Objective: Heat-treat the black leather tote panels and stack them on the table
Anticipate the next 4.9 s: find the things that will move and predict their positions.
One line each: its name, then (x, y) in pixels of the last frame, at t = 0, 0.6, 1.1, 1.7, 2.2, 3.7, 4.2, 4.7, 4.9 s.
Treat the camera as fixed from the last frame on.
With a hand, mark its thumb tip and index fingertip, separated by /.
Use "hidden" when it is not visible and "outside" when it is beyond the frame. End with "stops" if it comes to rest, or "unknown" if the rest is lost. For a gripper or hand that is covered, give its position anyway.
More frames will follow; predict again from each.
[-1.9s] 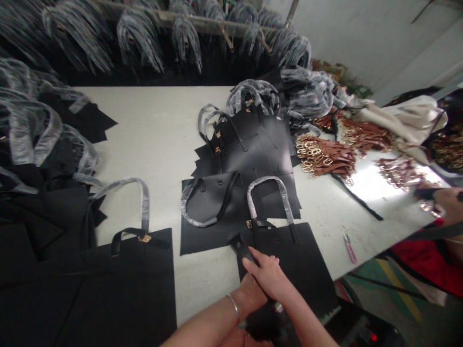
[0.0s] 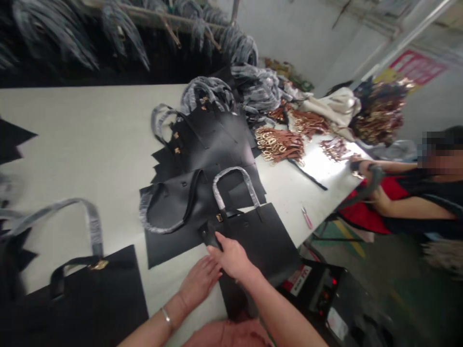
black handheld heat tool with hose: (216, 243) (227, 240) (261, 258) (298, 262) (297, 261) (295, 254) (295, 252) (301, 253) (304, 254)
black leather tote panel with handle: (257, 251) (257, 251) (257, 251) (245, 247) (236, 245) (241, 245) (246, 228) (243, 229) (253, 244)
left hand: (219, 274)/(223, 267) (221, 272)/(225, 264) (226, 227)/(221, 220) (211, 219)/(208, 218) (201, 219)/(201, 211) (203, 221)/(207, 211) (212, 217)/(207, 195) (241, 204)/(227, 213) (261, 211)/(252, 218)
right hand: (212, 249)/(217, 235) (225, 244)/(227, 230) (261, 260)/(259, 249) (296, 263)/(295, 254) (296, 256)/(293, 256) (291, 255)/(290, 248) (297, 255)/(293, 248) (304, 254)/(301, 250) (305, 254)/(305, 251)

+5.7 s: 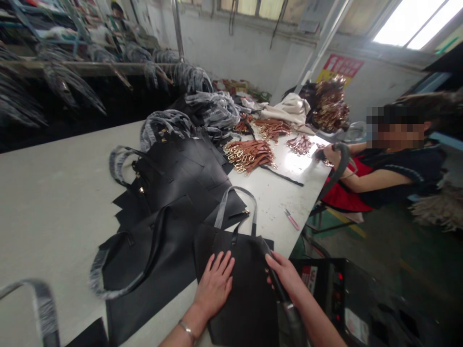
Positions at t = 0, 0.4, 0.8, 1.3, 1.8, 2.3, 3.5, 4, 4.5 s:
black handheld heat tool with hose: (271, 266) (271, 276) (257, 261) (248, 260) (236, 262) hidden hidden hidden (263, 248)
black leather tote panel with handle: (239, 287) (239, 287) (239, 287) (239, 287) (239, 287) (239, 287) (239, 287) (234, 261) (236, 283)
left hand: (227, 275)/(236, 258) (230, 274)/(236, 258) (236, 281)/(239, 263) (236, 281)/(239, 265) (232, 286)/(238, 274) (231, 287)/(234, 287) (236, 221)/(238, 225) (217, 251)/(218, 252) (242, 272)/(242, 261)
right hand: (266, 254)/(264, 251) (266, 274)/(263, 265) (253, 261)/(252, 252) (244, 260)/(242, 252) (232, 264)/(228, 257) unknown

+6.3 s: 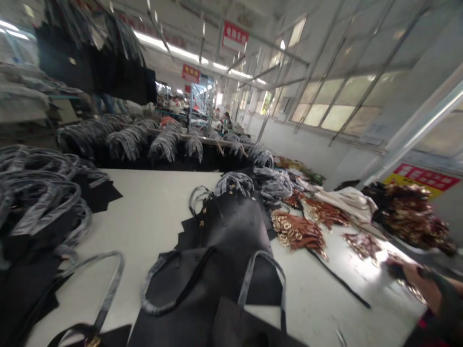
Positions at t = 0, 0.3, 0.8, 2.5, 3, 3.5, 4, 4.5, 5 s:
black leather tote panel with handle: (250, 333) outside outside outside outside outside stops
black leather tote panel with handle: (181, 299) (181, 299) (181, 299) (181, 299) (181, 299) (181, 299) (181, 299) (194, 300) (195, 303)
left hand: (258, 317)/(260, 315) outside outside outside (127, 336)/(134, 315) (199, 340)/(201, 315) stops
right hand: (258, 299)/(259, 288) outside outside unknown

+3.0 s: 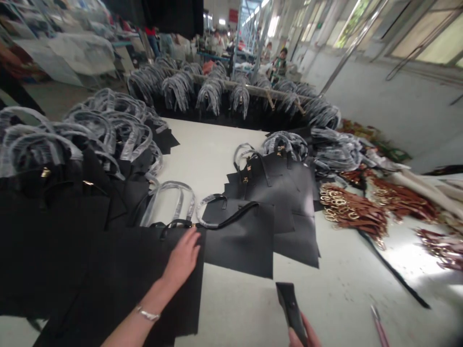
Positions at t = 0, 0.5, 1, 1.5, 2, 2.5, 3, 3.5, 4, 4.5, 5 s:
black handheld heat tool with hose: hidden (294, 323) (297, 320) (292, 310) (291, 304) (287, 304) (308, 302) (299, 283) (296, 270) (298, 277) (276, 278)
black leather tote panel with handle: (148, 281) (163, 272) stops
black leather tote panel with handle: (237, 236) (237, 236) (237, 236) (252, 243) (252, 245) (251, 247) (258, 297) (267, 299) (264, 288) (261, 290) (256, 288)
left hand: (195, 245)/(198, 234) (241, 267)/(243, 252) (242, 267)/(244, 252) (242, 268)/(244, 253) (242, 267)/(244, 254) (242, 268)/(245, 254) (254, 335)/(263, 312) (265, 281)/(267, 267) (264, 282)/(268, 269) (262, 254)/(270, 245) (263, 244)/(267, 247)

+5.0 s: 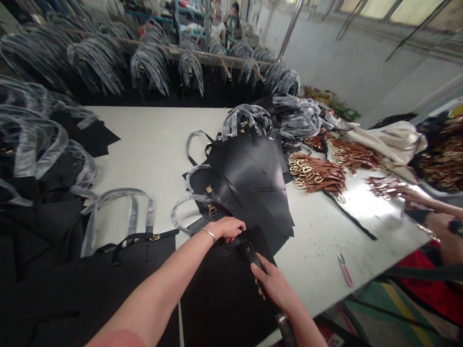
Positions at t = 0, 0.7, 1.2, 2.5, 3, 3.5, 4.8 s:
black handheld heat tool with hose: (255, 263) (253, 251) (247, 266) (207, 273) (220, 256) (222, 290) (218, 285)
black leather tote panel with handle: (228, 291) (234, 299) stops
left hand: (239, 232)/(244, 233) (216, 285)/(224, 270) (227, 294)/(239, 284) (238, 299)/(246, 291) (243, 294)/(250, 285) (197, 257)/(201, 256) (195, 255)/(197, 259)
right hand: (252, 264)/(250, 254) (252, 254)/(256, 241) (245, 268)/(248, 254) (203, 276)/(207, 260) (214, 262)/(220, 245) (219, 298)/(221, 277) (215, 294)/(218, 275)

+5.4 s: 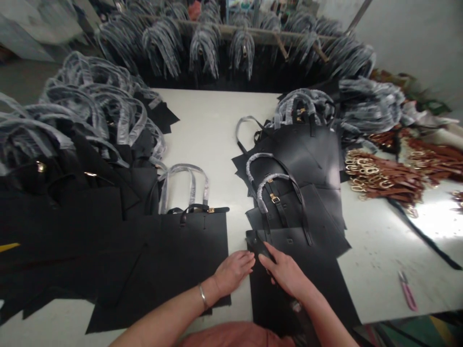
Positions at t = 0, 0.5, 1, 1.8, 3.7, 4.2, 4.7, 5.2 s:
black handheld heat tool with hose: (263, 254) (272, 242) (269, 232) (269, 235) (260, 228) (316, 252) (333, 242) (310, 262)
black leather tote panel with handle: (298, 280) (298, 280) (298, 280) (298, 280) (298, 280) (288, 274) (295, 278) (295, 278)
left hand: (252, 270)/(257, 262) (252, 270)/(257, 262) (250, 259)/(255, 258) (250, 213)/(248, 215) (254, 253)/(261, 246) (270, 242)/(274, 234) (270, 244)/(272, 230) (266, 219)/(268, 210)
right hand: (260, 252)/(260, 243) (269, 243)/(268, 233) (265, 232)/(265, 223) (268, 236)/(264, 227) (255, 228)/(255, 220) (316, 253)/(314, 243) (330, 239)/(327, 230) (310, 266)/(306, 251)

